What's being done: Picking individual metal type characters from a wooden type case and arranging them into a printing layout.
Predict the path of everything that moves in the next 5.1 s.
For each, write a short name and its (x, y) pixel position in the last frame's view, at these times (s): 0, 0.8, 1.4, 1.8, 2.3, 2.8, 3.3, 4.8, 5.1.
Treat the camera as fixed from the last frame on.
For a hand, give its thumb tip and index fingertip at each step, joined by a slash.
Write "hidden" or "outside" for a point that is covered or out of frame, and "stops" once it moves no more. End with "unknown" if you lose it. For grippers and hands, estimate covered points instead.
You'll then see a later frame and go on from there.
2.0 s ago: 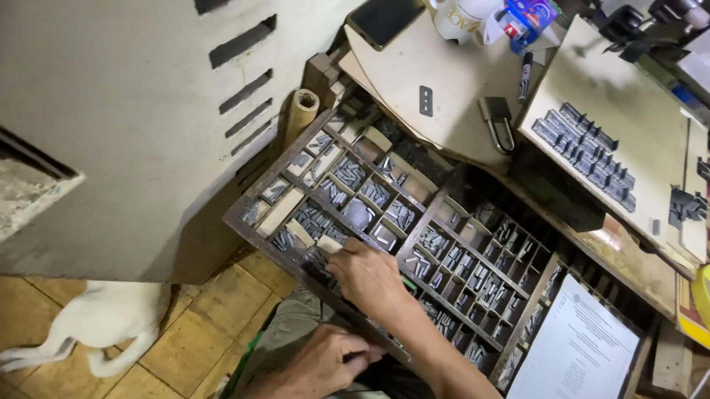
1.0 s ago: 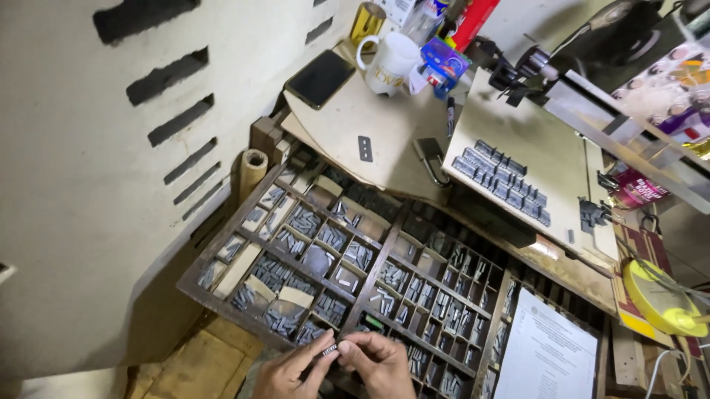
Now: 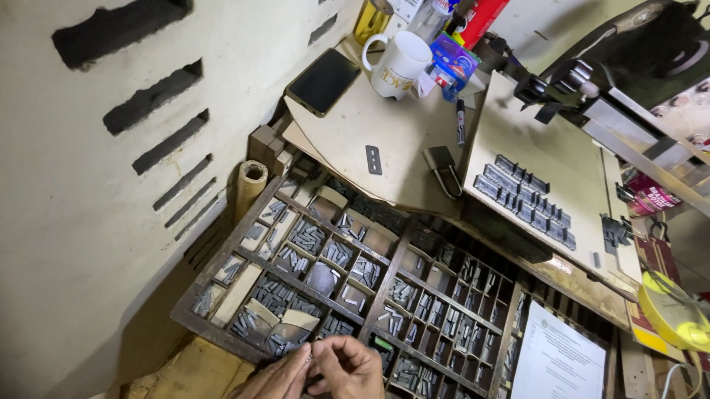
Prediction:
short row of metal type: (309, 359) (279, 363) (319, 364) (372, 386) outside outside (301, 389) (391, 396) outside
left hand: outside/(307, 344) (299, 355)/(305, 340) (329, 366)/(331, 341) (360, 393)/(372, 366) outside/(383, 391) outside/(351, 379) (326, 383)/(329, 367) outside/(396, 385) outside/(382, 382)
right hand: (316, 345)/(308, 350) (362, 231)/(350, 231) (383, 341)/(372, 334) (393, 385)/(394, 353) outside/(398, 380) (383, 366)/(377, 373) (355, 225)/(359, 224) (401, 389)/(395, 398) (379, 383)/(369, 393)

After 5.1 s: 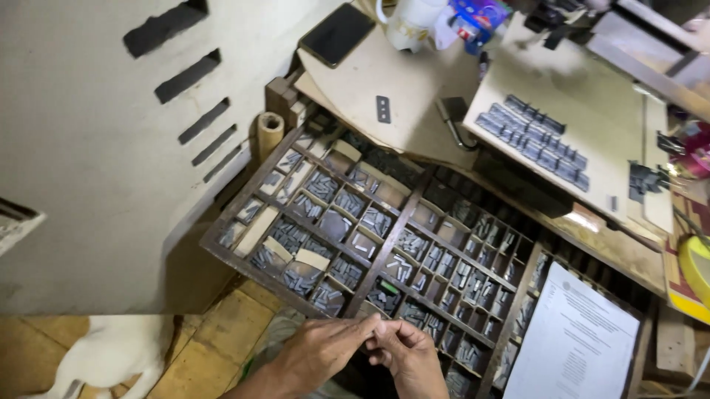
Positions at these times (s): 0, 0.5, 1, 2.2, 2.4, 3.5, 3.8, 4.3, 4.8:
short row of metal type: (371, 331) (304, 309) (287, 306) (299, 306) (294, 302) (296, 298) (298, 304) (348, 342) (337, 328)
left hand: (362, 338)/(375, 311) (312, 315)/(319, 295) (306, 303)/(313, 290) (312, 308)/(317, 290) (306, 304)/(311, 287) (311, 298)/(315, 285) (315, 304)/(321, 291) (347, 348)/(358, 323) (347, 336)/(348, 317)
right hand: (379, 321)/(370, 329) (351, 247)/(355, 249) (335, 214)/(332, 228) (338, 219)/(353, 225) (330, 217)/(337, 219) (330, 224)/(328, 228) (376, 256)/(369, 259) (362, 332)/(359, 316) (382, 308)/(374, 302)

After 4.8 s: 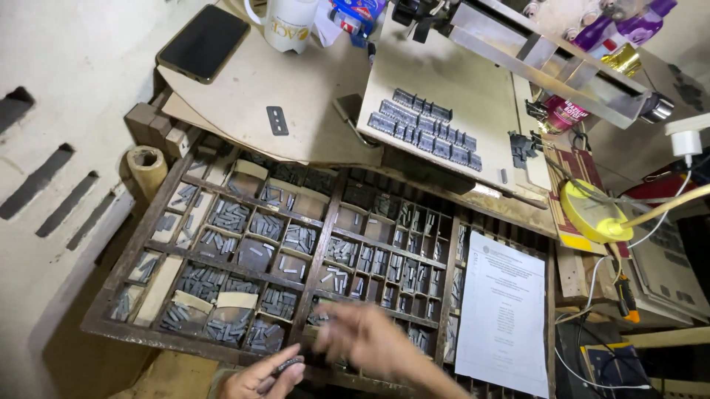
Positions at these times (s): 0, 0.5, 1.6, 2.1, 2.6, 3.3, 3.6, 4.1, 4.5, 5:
short row of metal type: (288, 362) (274, 371) (318, 375) outside outside outside outside outside outside outside
left hand: (301, 367)/(298, 346) (294, 369)/(298, 358) (327, 381)/(323, 345) outside/(328, 387) outside outside/(332, 383) outside/(332, 384) outside/(341, 388) outside/(359, 383) outside/(366, 386)
right hand: (329, 329)/(320, 325) (362, 214)/(364, 229) (354, 369)/(349, 340) outside/(330, 382) (318, 347)/(322, 353) outside outside outside outside outside

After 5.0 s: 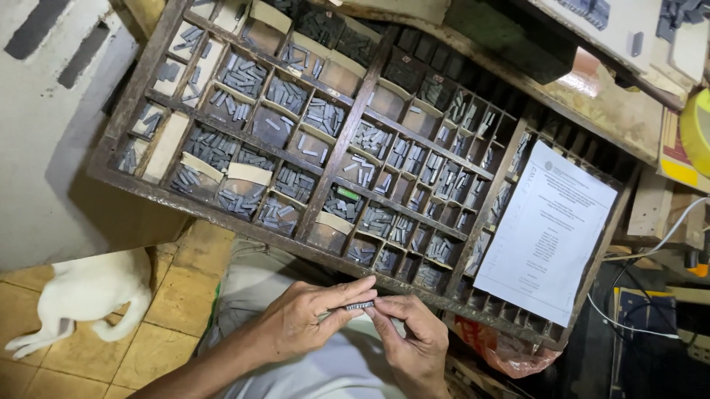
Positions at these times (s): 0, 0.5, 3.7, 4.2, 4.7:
short row of metal type: (358, 306) (363, 304) outside outside outside
right hand: (369, 313)/(374, 303) (371, 312)/(385, 290) outside outside outside

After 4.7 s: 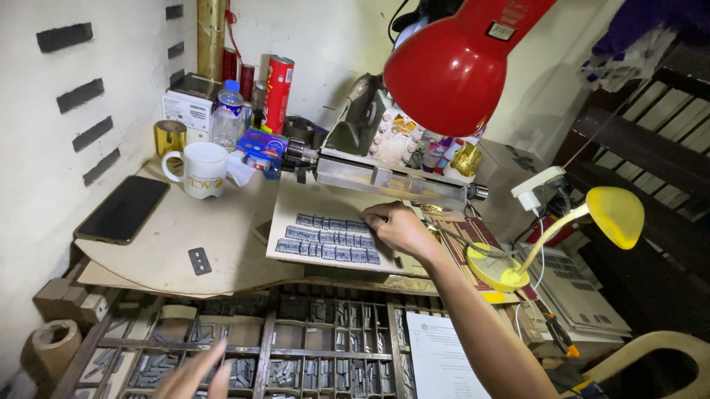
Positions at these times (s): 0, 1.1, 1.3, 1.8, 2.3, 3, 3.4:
right hand: (370, 221)/(363, 221) (362, 242)/(354, 238) (372, 239)/(364, 230) (368, 251)/(362, 245) (370, 249)/(361, 244) (359, 235)/(351, 233) (357, 237)/(350, 236)

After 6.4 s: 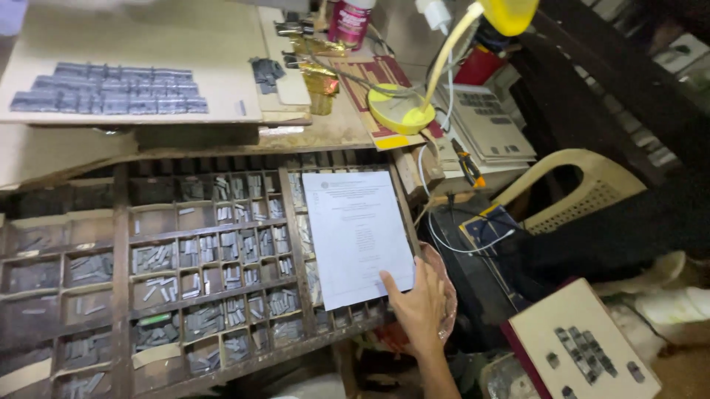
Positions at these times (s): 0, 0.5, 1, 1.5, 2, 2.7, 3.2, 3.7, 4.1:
printed white paper sheet: (357, 237) (375, 253) (354, 282) (337, 193) (327, 261) (319, 253) stops
dark wooden type case: (166, 272) (166, 272) (166, 272) (165, 224) (170, 205) (174, 201) (208, 209) (188, 198) (183, 190)
wooden type case with lighter brown dividers: hidden hidden hidden (154, 300) (154, 300) (154, 300) (154, 300) (154, 300) (177, 293)
right hand: (384, 273)/(417, 256) (410, 284)/(427, 252) (393, 307)/(400, 305) (370, 223)/(372, 209) (365, 288)/(367, 276) (396, 271)/(413, 265) (377, 189)/(376, 203) (369, 169)/(371, 183) (418, 255)/(414, 265)

